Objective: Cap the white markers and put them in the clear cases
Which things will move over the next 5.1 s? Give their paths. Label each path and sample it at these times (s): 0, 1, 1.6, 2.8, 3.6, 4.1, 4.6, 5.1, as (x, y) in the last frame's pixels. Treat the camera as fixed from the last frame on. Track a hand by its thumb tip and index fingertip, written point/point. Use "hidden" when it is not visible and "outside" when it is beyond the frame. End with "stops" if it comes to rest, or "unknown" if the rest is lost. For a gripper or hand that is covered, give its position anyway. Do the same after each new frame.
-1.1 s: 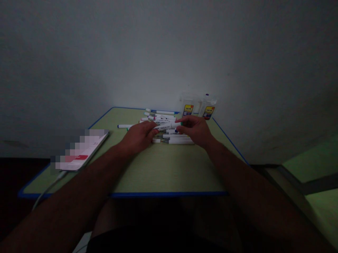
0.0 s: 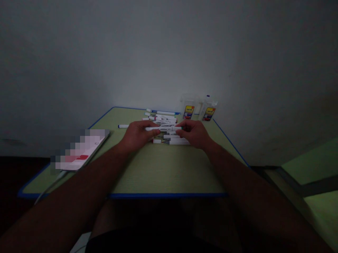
white marker with green ends: (164, 129) (172, 125) (164, 124) (170, 121) (206, 95) (227, 91) (222, 97) (209, 105)
left hand: (160, 131)/(159, 128) (161, 129)/(161, 123) (149, 126)/(151, 122) (152, 124)/(154, 122) (150, 128)/(152, 128) (151, 128)/(152, 130) stops
right hand: (175, 132)/(175, 129) (182, 129)/(180, 126) (176, 129)/(178, 123) (185, 120)/(185, 118) (225, 96)/(227, 95) (248, 86)/(249, 85) (233, 87)/(233, 85) (214, 96)/(213, 95)

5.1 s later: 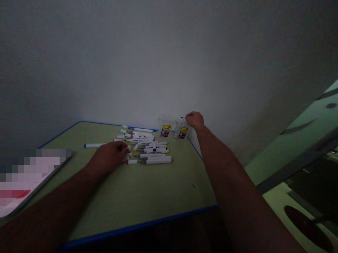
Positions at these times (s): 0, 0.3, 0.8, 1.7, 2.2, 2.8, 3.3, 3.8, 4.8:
left hand: (129, 148)/(128, 151) (129, 148)/(129, 150) (129, 149)/(128, 150) (128, 149)/(128, 149) (126, 148)/(128, 149) (116, 145)/(118, 144) (114, 146)/(115, 144) (131, 160)/(133, 157) (132, 165)/(133, 163)
right hand: (187, 118)/(186, 117) (187, 118)/(185, 118) (186, 120)/(184, 118) (185, 119)/(183, 118) (186, 110)/(183, 110) (169, 139)/(166, 138) (160, 156)/(157, 155) (159, 161)/(155, 160) (158, 162)/(158, 160)

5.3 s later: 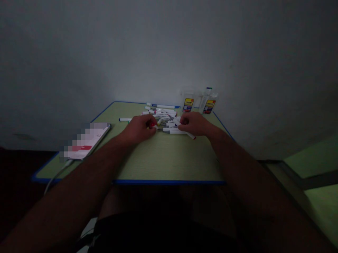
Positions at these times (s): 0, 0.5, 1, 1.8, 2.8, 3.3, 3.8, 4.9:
white marker with red ends: (184, 129) (184, 126) (184, 123) (184, 124) (182, 124) (180, 127) (178, 128) (174, 129)
white marker cap with red tip: (155, 126) (154, 125) (155, 125) (155, 125) (154, 123) (150, 118) (152, 119) (156, 124)
left hand: (154, 129)/(156, 126) (154, 128)/(155, 125) (156, 128)/(155, 125) (156, 129)/(156, 125) (156, 126)/(155, 123) (154, 121)/(151, 116) (155, 123)/(153, 118) (161, 129)/(162, 123)
right hand: (180, 127)/(182, 126) (178, 122)/(180, 120) (178, 118)/(181, 119) (177, 118)/(179, 118) (176, 120)/(178, 119) (174, 126)/(176, 125) (173, 130)/(174, 129) (171, 131)/(172, 129)

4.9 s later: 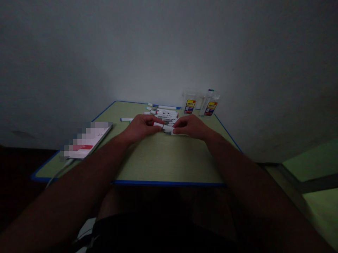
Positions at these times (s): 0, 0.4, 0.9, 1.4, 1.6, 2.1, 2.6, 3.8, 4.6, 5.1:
white marker with red ends: (176, 130) (173, 126) (166, 112) (166, 114) (166, 114) (170, 113) (169, 113) (163, 118) (162, 118) (166, 115)
white marker cap with red tip: (158, 125) (155, 121) (145, 112) (145, 114) (145, 113) (146, 113) (146, 114) (143, 117) (143, 116) (149, 111)
left hand: (162, 130)/(163, 124) (162, 126)/(161, 121) (153, 115)/(151, 111) (154, 118)/(151, 112) (154, 118)/(151, 111) (154, 117)/(151, 111) (154, 117)/(152, 112) (159, 122)/(155, 116) (157, 120)/(153, 117) (155, 115)/(151, 111)
right hand: (172, 132)/(173, 130) (171, 125)/(173, 124) (177, 117)/(178, 111) (177, 118)/(177, 112) (178, 118)/(177, 112) (181, 113)/(181, 110) (181, 114)/(181, 110) (175, 123)/(175, 117) (174, 124)/(175, 120) (179, 120)/(178, 116)

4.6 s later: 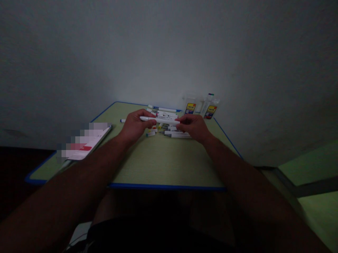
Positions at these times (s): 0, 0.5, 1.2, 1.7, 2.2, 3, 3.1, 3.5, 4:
white marker with red ends: (163, 120) (167, 117) (166, 119) (162, 120) (159, 118) (155, 127) (156, 129) (160, 131) (169, 122)
white marker cap with red tip: (144, 118) (149, 113) (149, 116) (147, 120) (143, 108) (167, 115) (168, 118) (171, 124) hidden
left hand: (158, 122)/(153, 119) (156, 117)/(152, 113) (156, 119)/(153, 116) (153, 123)/(153, 120) (154, 116)/(154, 113) (163, 123)/(162, 125) (162, 127)/(163, 125) (162, 132)/(165, 126) (159, 126)/(160, 123)
right hand: (175, 126)/(175, 122) (179, 123)/(178, 118) (178, 124)/(178, 119) (173, 125)/(173, 119) (170, 129)/(172, 127) (172, 119)/(174, 123) (173, 118)/(174, 121) (174, 121)/(174, 122) (181, 114)/(183, 118)

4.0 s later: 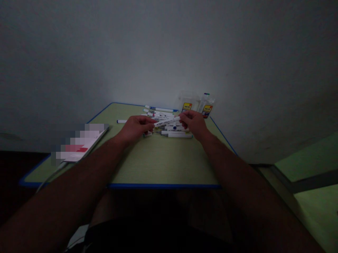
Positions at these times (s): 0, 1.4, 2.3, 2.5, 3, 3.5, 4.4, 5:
white marker with red ends: (166, 122) (167, 118) (166, 120) (166, 120) (164, 120) (165, 120) (164, 120) (197, 94)
left hand: (156, 127)/(157, 123) (155, 123)/(153, 119) (153, 124)/(152, 120) (153, 124)/(151, 120) (151, 124)/(149, 119) (152, 123)/(149, 120) (152, 123)/(151, 119) (149, 121)/(150, 120)
right hand: (178, 114)/(180, 118) (182, 112)/(185, 114) (178, 117)/(183, 116) (178, 117)/(182, 116) (178, 120)/(178, 116) (177, 123)/(177, 118) (176, 119)/(180, 119) (214, 96)/(217, 97)

